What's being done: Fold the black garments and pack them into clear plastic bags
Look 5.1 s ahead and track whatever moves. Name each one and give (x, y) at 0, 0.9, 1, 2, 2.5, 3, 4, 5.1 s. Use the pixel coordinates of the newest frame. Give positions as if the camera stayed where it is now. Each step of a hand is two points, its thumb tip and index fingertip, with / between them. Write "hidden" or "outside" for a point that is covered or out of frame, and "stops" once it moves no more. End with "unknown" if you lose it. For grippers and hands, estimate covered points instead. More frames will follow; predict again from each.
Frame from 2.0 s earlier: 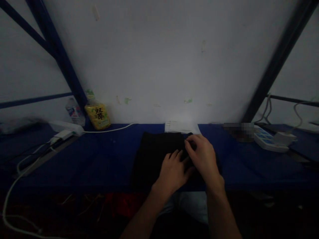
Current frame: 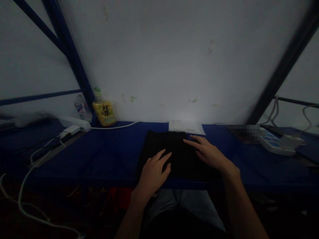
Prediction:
black garment: (177, 153) (197, 119) (201, 118) (196, 114) (178, 137) (181, 141) hidden (187, 131)
clear plastic bag: (186, 127) (186, 127) (187, 126) (184, 129) (177, 132) (170, 134) (182, 132) (186, 130)
left hand: (169, 164)/(173, 154) (178, 130)/(183, 130) (183, 129)/(189, 126) (185, 137)/(191, 136) unknown
right hand: (201, 151)/(185, 140) (201, 119)/(200, 119) (207, 118)/(205, 118) (203, 121)/(200, 113) (189, 139)/(181, 132) (189, 149)/(180, 145) unknown

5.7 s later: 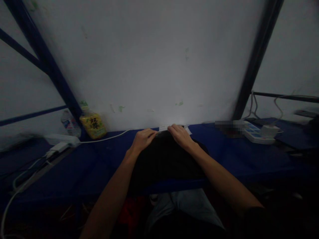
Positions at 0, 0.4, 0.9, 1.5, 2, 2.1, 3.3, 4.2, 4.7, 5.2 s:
black garment: (165, 135) (163, 131) (164, 141) (164, 143) (163, 142) (163, 142) (159, 128) (145, 132) stops
clear plastic bag: (165, 134) (163, 131) (164, 141) (164, 143) (163, 142) (163, 142) (160, 129) (144, 132) stops
black garment: hidden hidden hidden hidden hidden hidden hidden (161, 155) (158, 151) (159, 164)
left hand: (157, 134)/(158, 134) (148, 131)/(148, 131) (162, 148)/(163, 136) (163, 148)/(164, 138) (163, 152)/(165, 140) (163, 151)/(165, 141) (150, 127)/(151, 126) (144, 142)/(144, 139) (138, 137)/(138, 136) (128, 166)/(130, 165)
right hand: (171, 131)/(168, 131) (181, 125)/(180, 125) (168, 146)/(165, 135) (168, 147)/(165, 137) (168, 146)/(165, 137) (169, 147)/(165, 138) (173, 132)/(170, 124) (172, 139)/(172, 136) (174, 134)/(172, 133) (181, 156)/(177, 154)

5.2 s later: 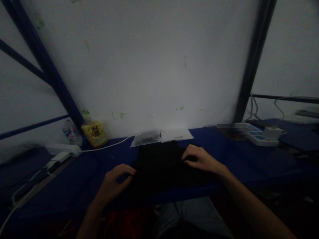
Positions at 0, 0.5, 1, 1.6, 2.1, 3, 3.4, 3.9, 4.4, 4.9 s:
black garment: (163, 171) (172, 168) (164, 167) (162, 170) (164, 167) (157, 169) (160, 167) (172, 137) (189, 120) (188, 119)
left hand: (131, 174)/(134, 174) (135, 187)/(139, 180) (136, 191)/(141, 182) (137, 192)/(142, 183) (134, 189)/(139, 174) (141, 179)/(145, 168) (150, 177)/(155, 162) unknown
right hand: (185, 162)/(182, 160) (204, 151)/(205, 153) (169, 150)/(174, 154) (196, 162)/(178, 166) (192, 153)/(184, 157) (175, 159)/(160, 159) (167, 162)/(154, 165) (180, 140)/(173, 135) (190, 122)/(190, 122) (191, 123)/(191, 122)

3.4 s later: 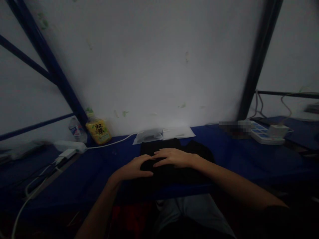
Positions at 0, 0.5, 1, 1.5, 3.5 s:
black garment: (160, 165) (172, 135) (190, 118) (189, 118) (176, 156)
clear plastic bag: (178, 133) (178, 133) (178, 133) (177, 132) (167, 143)
right hand: (168, 160)/(155, 162) (180, 138)/(173, 133) (191, 120)/(191, 120) (192, 121)/(192, 120) (186, 161)/(175, 159)

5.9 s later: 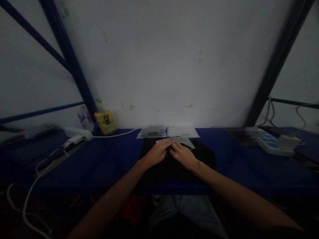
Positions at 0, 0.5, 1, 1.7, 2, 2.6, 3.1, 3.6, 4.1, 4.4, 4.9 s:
black garment: (174, 144) (173, 143) (175, 144) (172, 142) (174, 154) (173, 154) (174, 153) (176, 145) (158, 126) (157, 126) (154, 128)
clear plastic bag: (175, 142) (172, 141) (174, 143) (172, 142) (174, 154) (173, 154) (174, 153) (175, 145) (158, 126) (156, 126) (153, 128)
left hand: (165, 150)/(177, 140) (161, 151)/(164, 149) (162, 154)/(165, 152) (153, 148)/(157, 146) (157, 148)/(162, 146) (170, 166)/(172, 149) (172, 166)/(172, 150) (173, 154)/(176, 152) (154, 123)/(156, 121) (156, 135)/(156, 131) (151, 142)/(153, 141)
right hand: (174, 152)/(170, 150) (172, 151)/(166, 147) (169, 156)/(163, 153) (192, 138)/(190, 136) (188, 144)/(185, 142) (178, 158)/(173, 146) (177, 159)/(172, 147) (190, 135)/(183, 137) (184, 145)/(181, 141) (183, 147)/(181, 145) (179, 138)/(179, 137)

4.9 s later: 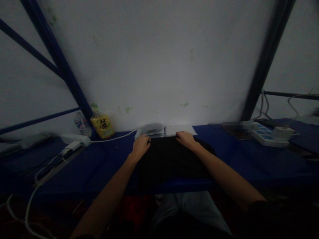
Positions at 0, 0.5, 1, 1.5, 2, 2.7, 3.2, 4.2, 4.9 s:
black garment: (164, 155) (165, 149) (171, 164) (177, 162) (162, 165) (168, 162) (160, 165) (161, 163) (192, 119)
left hand: (149, 143)/(151, 142) (144, 135)/(143, 134) (143, 172)/(147, 168) (148, 176)/(152, 165) (149, 177)/(153, 165) (147, 172)/(151, 159) (149, 177)/(151, 160) (150, 170)/(153, 162) (171, 136)/(173, 134)
right hand: (177, 137)/(177, 136) (183, 130)/(182, 130) (202, 162)/(198, 158) (210, 145)/(214, 149) (171, 162)/(172, 162) (186, 152)/(189, 153) (162, 150)/(160, 147) (169, 162)/(156, 164) (194, 121)/(196, 123)

